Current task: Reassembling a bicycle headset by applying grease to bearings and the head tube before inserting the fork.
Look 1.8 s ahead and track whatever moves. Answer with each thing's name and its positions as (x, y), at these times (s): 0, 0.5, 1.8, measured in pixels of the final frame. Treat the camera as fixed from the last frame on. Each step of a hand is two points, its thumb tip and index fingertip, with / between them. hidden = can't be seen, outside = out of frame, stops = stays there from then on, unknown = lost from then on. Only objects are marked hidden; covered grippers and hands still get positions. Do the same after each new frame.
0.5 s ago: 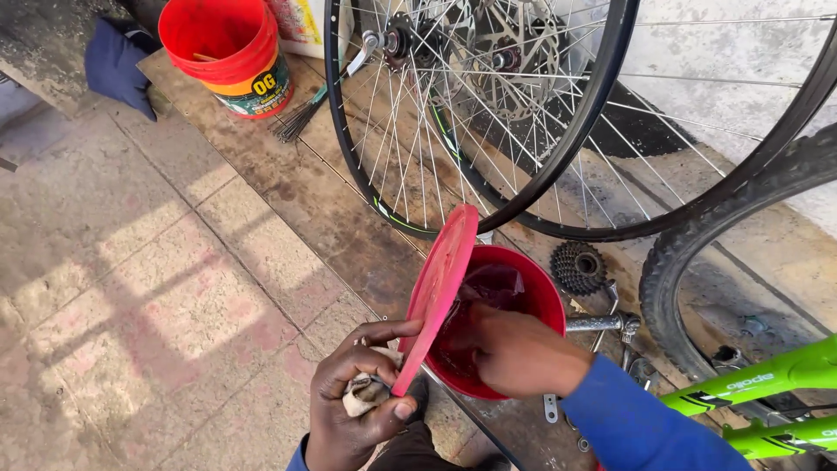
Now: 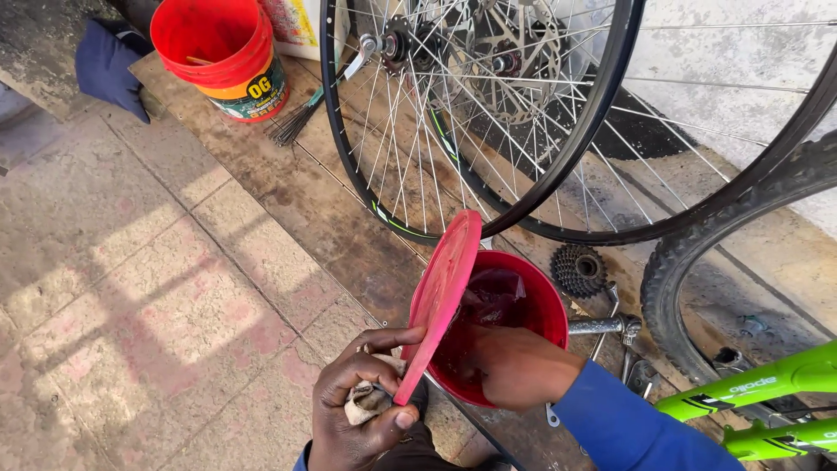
round red plastic lid: (439, 304) (441, 306) (505, 341)
small crumpled beige rag: (366, 403) (369, 407) (479, 434)
left hand: (414, 404)/(399, 394) (418, 408)/(402, 398) (507, 433)/(501, 424)
right hand: (494, 375)/(467, 392) (451, 324)/(443, 338) (605, 443)/(576, 416)

